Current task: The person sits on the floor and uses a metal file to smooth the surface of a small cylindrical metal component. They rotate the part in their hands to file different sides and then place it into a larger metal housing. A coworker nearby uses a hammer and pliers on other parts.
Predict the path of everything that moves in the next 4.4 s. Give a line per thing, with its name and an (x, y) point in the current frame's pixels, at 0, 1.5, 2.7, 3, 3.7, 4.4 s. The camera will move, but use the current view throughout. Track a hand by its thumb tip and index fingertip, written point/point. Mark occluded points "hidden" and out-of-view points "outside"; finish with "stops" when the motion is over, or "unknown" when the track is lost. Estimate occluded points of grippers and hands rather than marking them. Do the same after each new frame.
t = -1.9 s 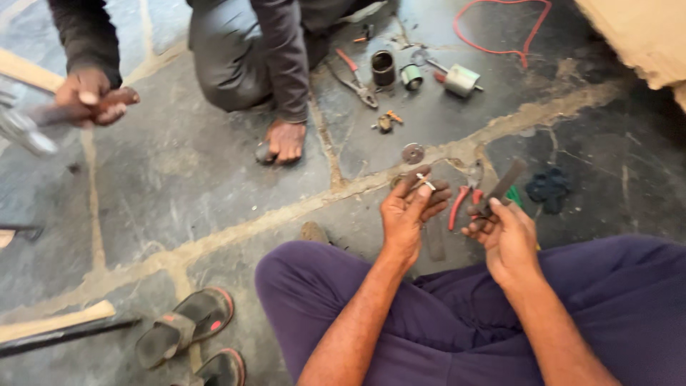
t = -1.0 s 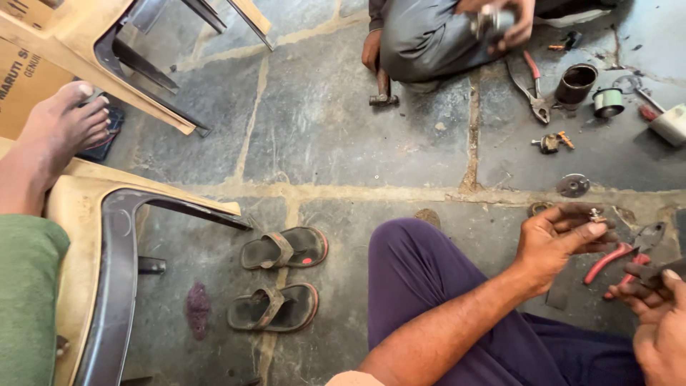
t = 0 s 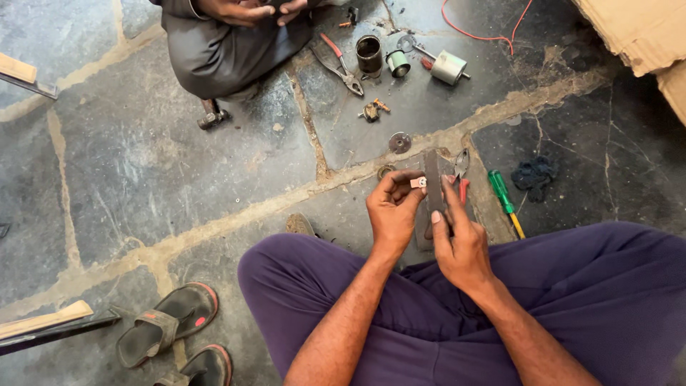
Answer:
small copper contact pin: (419, 183) (434, 188) (415, 170) (417, 170) (432, 188) (434, 179)
dark flat metal file: (433, 182) (443, 174) (428, 180) (425, 181) (437, 168) (443, 167)
left hand: (423, 188)/(418, 174) (429, 186)/(439, 182) (401, 163)/(418, 166) (404, 160)/(419, 165) (426, 173)/(433, 180) (431, 185)/(441, 171)
right hand: (437, 216)/(448, 177) (447, 209)/(458, 172) (430, 214)/(440, 177) (430, 216)/(436, 180) (442, 210)/(448, 169) (440, 201)/(454, 164)

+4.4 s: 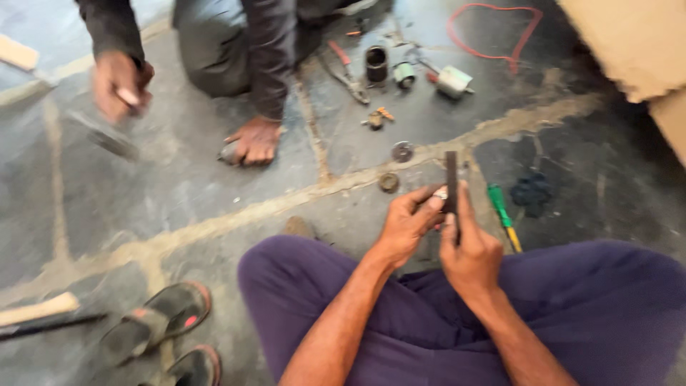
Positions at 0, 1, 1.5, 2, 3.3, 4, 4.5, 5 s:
small copper contact pin: (441, 194) (440, 195) (438, 193) (426, 188) (412, 182) (433, 161) (456, 198) (461, 198)
dark flat metal file: (451, 183) (447, 188) (447, 187) (431, 196) (465, 171) (446, 212) stops
left hand: (438, 200)/(448, 187) (430, 194)/(445, 193) (427, 190)/(444, 193) (421, 186)/(438, 190) (420, 191)/(418, 178) (428, 162)/(427, 146) (447, 182)/(435, 165) (417, 175)/(422, 144)
right hand: (447, 217)/(463, 181) (448, 221)/(460, 186) (447, 221)/(459, 185) (436, 231)/(443, 191) (468, 193)/(472, 185) (448, 210)/(462, 210) (447, 203)/(450, 188) (456, 202)/(457, 189)

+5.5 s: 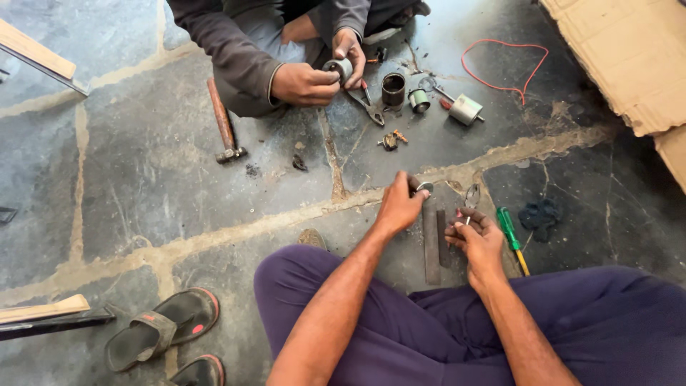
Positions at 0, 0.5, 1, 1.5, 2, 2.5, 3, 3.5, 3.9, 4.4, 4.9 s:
small copper contact pin: (466, 221) (470, 209) (471, 211) (469, 207) (469, 207) (458, 196) (463, 198) (458, 195) (466, 204) (469, 207) (467, 200)
round slotted metal disc: (423, 190) (426, 197) (432, 190) (431, 192) (431, 189) (458, 188) (464, 189) (463, 188) (472, 189) stops
left hand: (425, 191)/(412, 186) (423, 191)/(420, 191) (420, 194)/(432, 189) (417, 203)/(430, 190) (417, 200)/(428, 188) (440, 197)/(450, 189) (447, 201)/(454, 194) (442, 197)/(451, 188) (459, 206)/(459, 188) (464, 204)/(464, 187) (459, 203)/(459, 183)
right hand: (459, 224)/(460, 211) (467, 217)/(469, 198) (465, 215)/(468, 204) (482, 203)/(472, 205) (482, 202)/(472, 204) (464, 202)/(467, 191) (465, 204)/(471, 191) (461, 206)/(468, 191) (473, 204)/(465, 194) (475, 206)/(462, 199) (475, 203)/(469, 194)

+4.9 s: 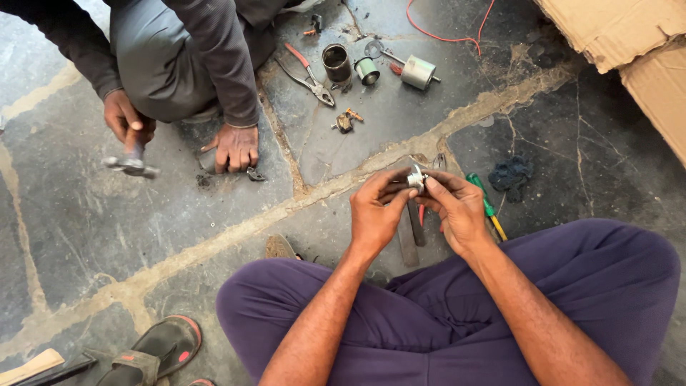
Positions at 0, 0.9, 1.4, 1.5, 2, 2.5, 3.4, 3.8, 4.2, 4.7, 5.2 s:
small copper contact pin: (423, 180) (418, 178) (437, 165) (440, 165) (440, 165) (438, 168) (409, 192) (406, 197) (399, 201) (403, 200) (431, 179)
round slotted metal disc: (416, 179) (410, 178) (393, 166) (373, 163) (356, 163) (376, 166) (377, 195) (385, 197) (385, 198) (390, 198) (398, 186)
left hand: (412, 190)/(408, 167) (415, 196)/(407, 165) (388, 176)/(387, 152) (367, 167)/(369, 147) (355, 164)/(353, 150) (366, 171)/(373, 158) (359, 163)/(403, 167) (367, 164)/(408, 173) (369, 167)/(406, 174) (374, 170)/(402, 170) (395, 196)/(400, 163)
right hand: (432, 182)/(425, 173) (424, 185)/(421, 173) (447, 171)/(444, 165) (450, 169)/(446, 163) (452, 169)/(448, 165) (448, 172)/(446, 165) (410, 198)/(416, 186) (404, 205)/(409, 190) (398, 211)/(395, 189) (401, 209)/(398, 188) (424, 187)/(430, 166)

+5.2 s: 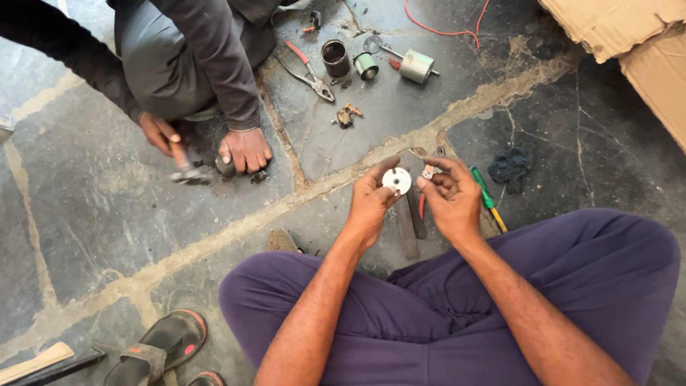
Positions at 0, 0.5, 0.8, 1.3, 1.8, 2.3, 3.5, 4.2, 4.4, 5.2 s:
small copper contact pin: (429, 173) (402, 183) (402, 181) (395, 173) (390, 176) (377, 170) hidden (375, 200) hidden hidden
round slotted metal disc: (397, 181) (396, 181) (397, 182) (396, 175) (398, 176) (384, 169) hidden (380, 202) stops
silver cylindrical housing: (417, 65) (417, 65) (417, 65) (417, 65) (417, 65) (409, 119) (392, 200) (382, 235) stops
green coil spool: (366, 66) (366, 66) (366, 66) (366, 66) (366, 66) (366, 66) (366, 66) (366, 66) (366, 66) (394, 179)
left hand: (394, 191)/(398, 158) (396, 188)/(399, 159) (394, 188)/(400, 159) (402, 182)/(391, 155) (393, 178)/(396, 164) (379, 174)/(380, 158) (386, 227)/(369, 187) (352, 189)/(349, 178) (356, 182)/(348, 170) (381, 209)/(362, 157)
right hand: (422, 181)/(428, 160) (403, 192)/(405, 174) (402, 194)/(405, 174) (455, 158)/(502, 116) (415, 84)/(431, 42) (412, 137)/(406, 90) (388, 196)/(383, 187) (376, 145)/(385, 134) (370, 91)/(367, 58) (399, 198)/(406, 165)

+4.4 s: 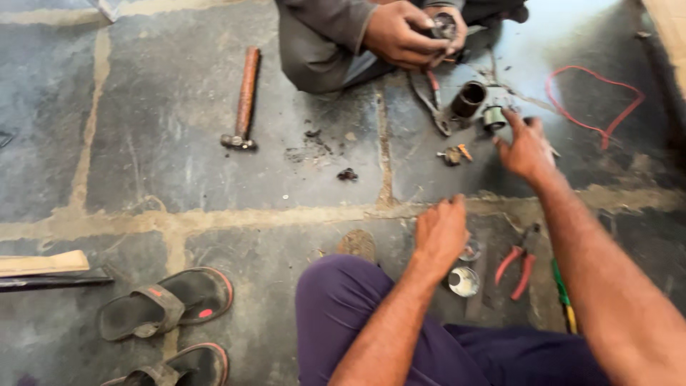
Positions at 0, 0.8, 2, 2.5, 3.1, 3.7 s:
green coil spool: (493, 118) (514, 239) (519, 250) (517, 248) (514, 254) (488, 229)
left hand: (458, 222)/(455, 206) (528, 267)/(524, 209) (521, 259)/(543, 234) (521, 261)/(547, 239) (517, 261)/(539, 241) (511, 238)/(504, 227)
right hand: (495, 143)/(506, 113) (520, 260)/(544, 233) (533, 264)/(526, 252) (543, 259)/(536, 245) (543, 272)/(557, 263) (570, 264)/(585, 248)

